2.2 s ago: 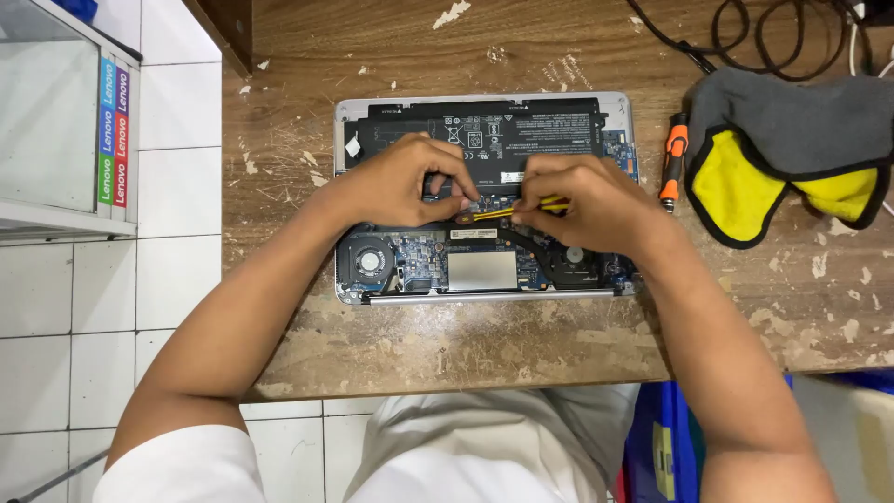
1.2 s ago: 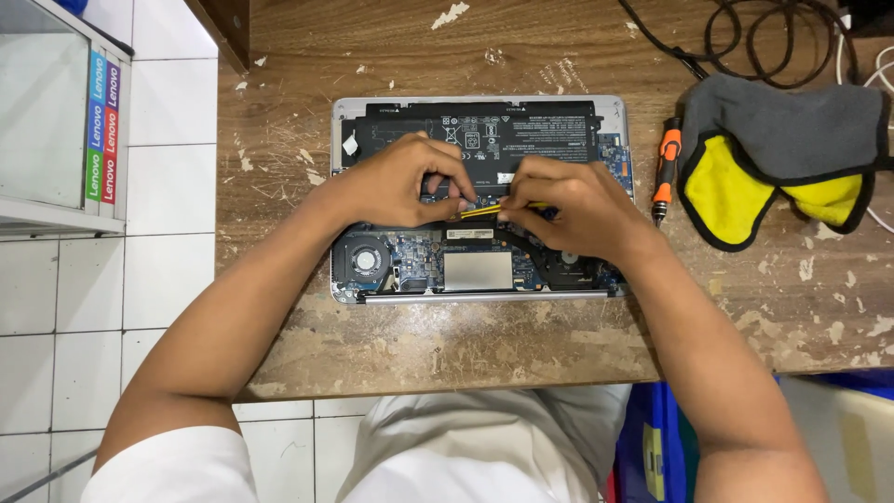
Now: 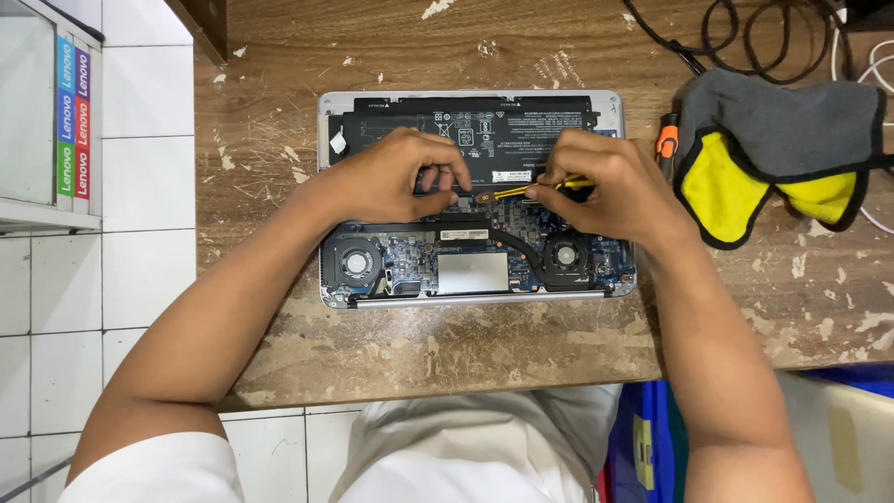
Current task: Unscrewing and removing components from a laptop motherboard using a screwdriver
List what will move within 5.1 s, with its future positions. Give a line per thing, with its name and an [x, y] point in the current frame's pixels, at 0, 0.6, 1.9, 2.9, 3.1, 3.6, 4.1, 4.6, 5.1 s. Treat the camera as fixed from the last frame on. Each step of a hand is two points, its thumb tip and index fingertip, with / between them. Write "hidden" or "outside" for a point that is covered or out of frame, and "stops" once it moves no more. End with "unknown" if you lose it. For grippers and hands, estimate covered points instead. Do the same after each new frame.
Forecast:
small yellow-handled brush: [531, 189] [529, 194] [504, 209] [496, 199] [510, 200] [496, 199] [497, 208] [497, 207] [518, 203]
left hand: [452, 198]/[465, 191] [461, 206]/[468, 180] [466, 176]/[467, 182] stops
right hand: [535, 189]/[556, 192] [531, 195]/[554, 195] [511, 213]/[527, 209] [502, 203]/[517, 204] [518, 204]/[536, 201] [496, 199]/[517, 202] [501, 208]/[519, 210] [500, 213]/[522, 213] [526, 208]/[542, 207]

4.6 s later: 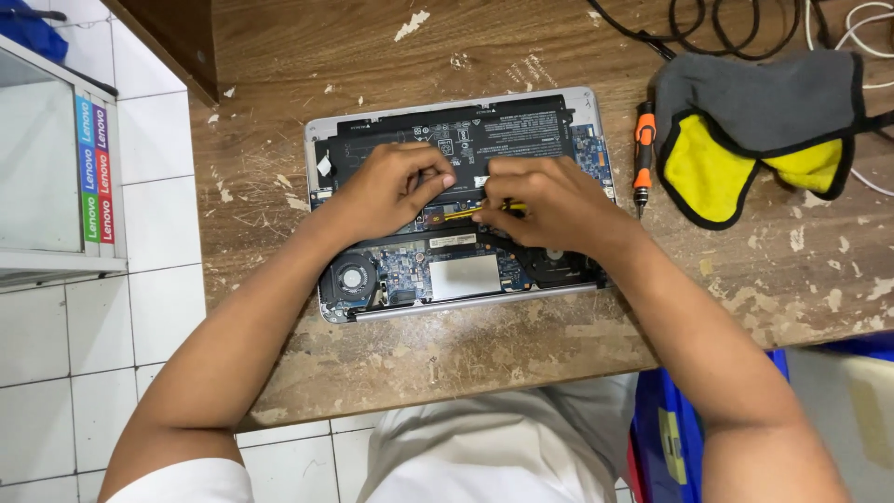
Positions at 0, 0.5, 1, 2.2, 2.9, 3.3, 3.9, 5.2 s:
small yellow-handled brush: [481, 211] [500, 205] [476, 207] [484, 209] [488, 210] [480, 210] [492, 208] [526, 218]
left hand: [449, 182]/[453, 184] [450, 185]/[455, 186] [451, 185]/[455, 183] [451, 182]/[455, 184] [450, 183]/[452, 187] [448, 187]/[450, 187] [446, 187]/[450, 186] [448, 207]/[457, 190]
right hand: [484, 216]/[505, 214] [509, 209]/[523, 206] [479, 210]/[498, 211] [491, 214]/[515, 212] [492, 214]/[513, 215] [484, 212]/[506, 213] [494, 211]/[514, 211] [536, 215]/[569, 207]

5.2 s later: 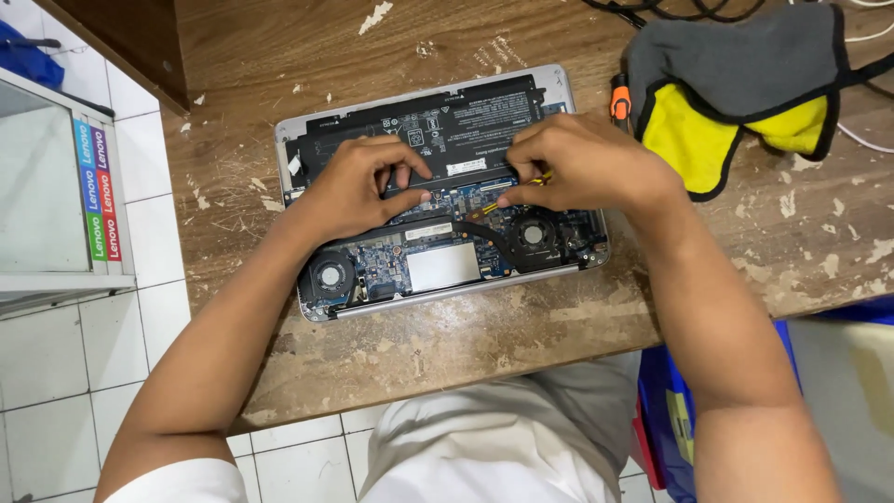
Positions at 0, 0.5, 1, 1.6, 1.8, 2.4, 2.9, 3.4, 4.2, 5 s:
small yellow-handled brush: [500, 204] [500, 194] [502, 202] [500, 208] [511, 205] [519, 205] [500, 208] [500, 218] [502, 221] [511, 208]
right hand: [510, 200]/[542, 188] [510, 188]/[539, 177] [514, 195]/[543, 187] [520, 205]/[547, 200] [531, 202]/[563, 196] [540, 197]/[569, 196] [517, 205]/[553, 202] [518, 219]/[549, 221] [517, 222]/[527, 228] [526, 206]/[554, 204]

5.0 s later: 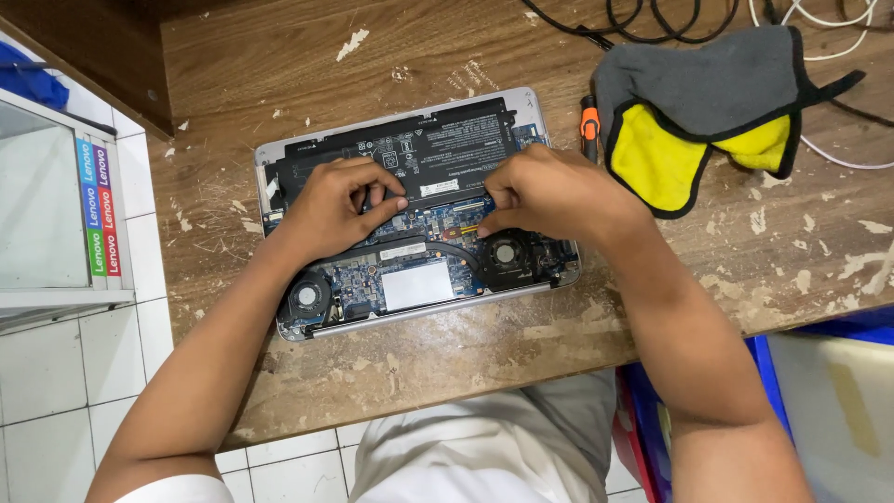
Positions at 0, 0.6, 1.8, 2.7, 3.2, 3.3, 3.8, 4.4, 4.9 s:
small yellow-handled brush: [478, 228] [487, 225] [468, 211] [453, 212] [443, 220] [454, 217] stops
right hand: [494, 226]/[519, 225] [508, 223]/[530, 223] [475, 210]/[500, 194] [462, 214]/[493, 200] [451, 222]/[480, 205] [463, 218]/[493, 204] stops

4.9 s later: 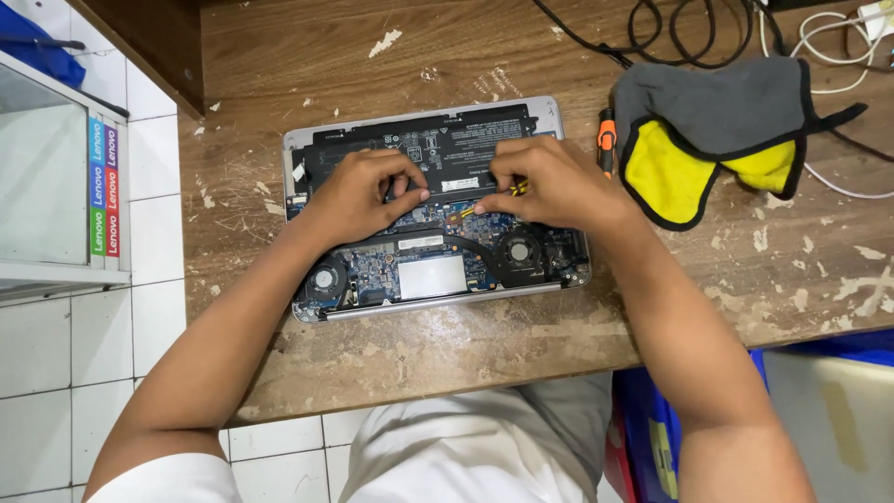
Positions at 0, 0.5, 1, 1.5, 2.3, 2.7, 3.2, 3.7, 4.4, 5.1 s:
small yellow-handled brush: [478, 208] [450, 203] [444, 208] [455, 205] [459, 201] [449, 203] [448, 207] [452, 202] [472, 189] [443, 215]
left hand: [421, 195]/[425, 186] [419, 198]/[422, 190] [416, 190]/[420, 181] [408, 15]/[377, 25] [442, 206]/[443, 184] [439, 220]/[438, 197] [436, 222]/[437, 197] [435, 223]/[434, 197] [423, 238]/[435, 191] [416, 249]/[436, 192]
right hand: [485, 211]/[514, 196] [455, 205]/[487, 198] [454, 211]/[480, 202] [458, 204]/[493, 194] [462, 203]/[488, 192] [455, 197]/[484, 196] [452, 202]/[484, 202] [457, 197]/[489, 198] [475, 189]/[506, 185] [449, 213]/[479, 211]

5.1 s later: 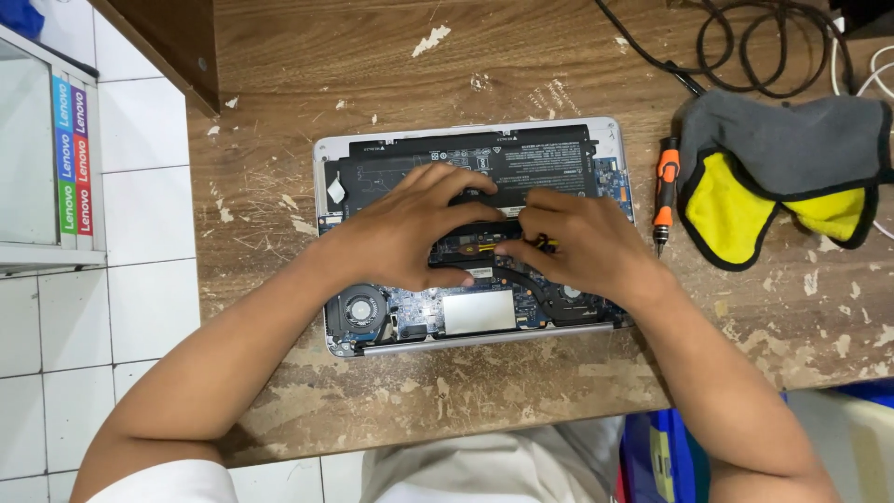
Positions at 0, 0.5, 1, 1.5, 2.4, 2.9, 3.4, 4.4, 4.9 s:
small yellow-handled brush: [496, 247] [493, 248] [485, 248] [514, 234] [562, 216] [559, 220] [515, 227] [488, 233] [537, 208]
left hand: [467, 284]/[492, 223] [467, 284]/[494, 224] [469, 284]/[493, 224] [472, 273]/[494, 224] [477, 248]/[496, 226] [477, 259]/[496, 221] [466, 280]/[494, 205] [449, 299]/[495, 212] [453, 294]/[496, 212]
right hand: [503, 245]/[537, 247] [499, 250]/[536, 248] [492, 248]/[525, 246] [521, 238]/[552, 233] [574, 222]/[576, 203] [569, 219]/[579, 213] [522, 226]/[546, 222] [488, 238]/[518, 228] [539, 209]/[576, 205]

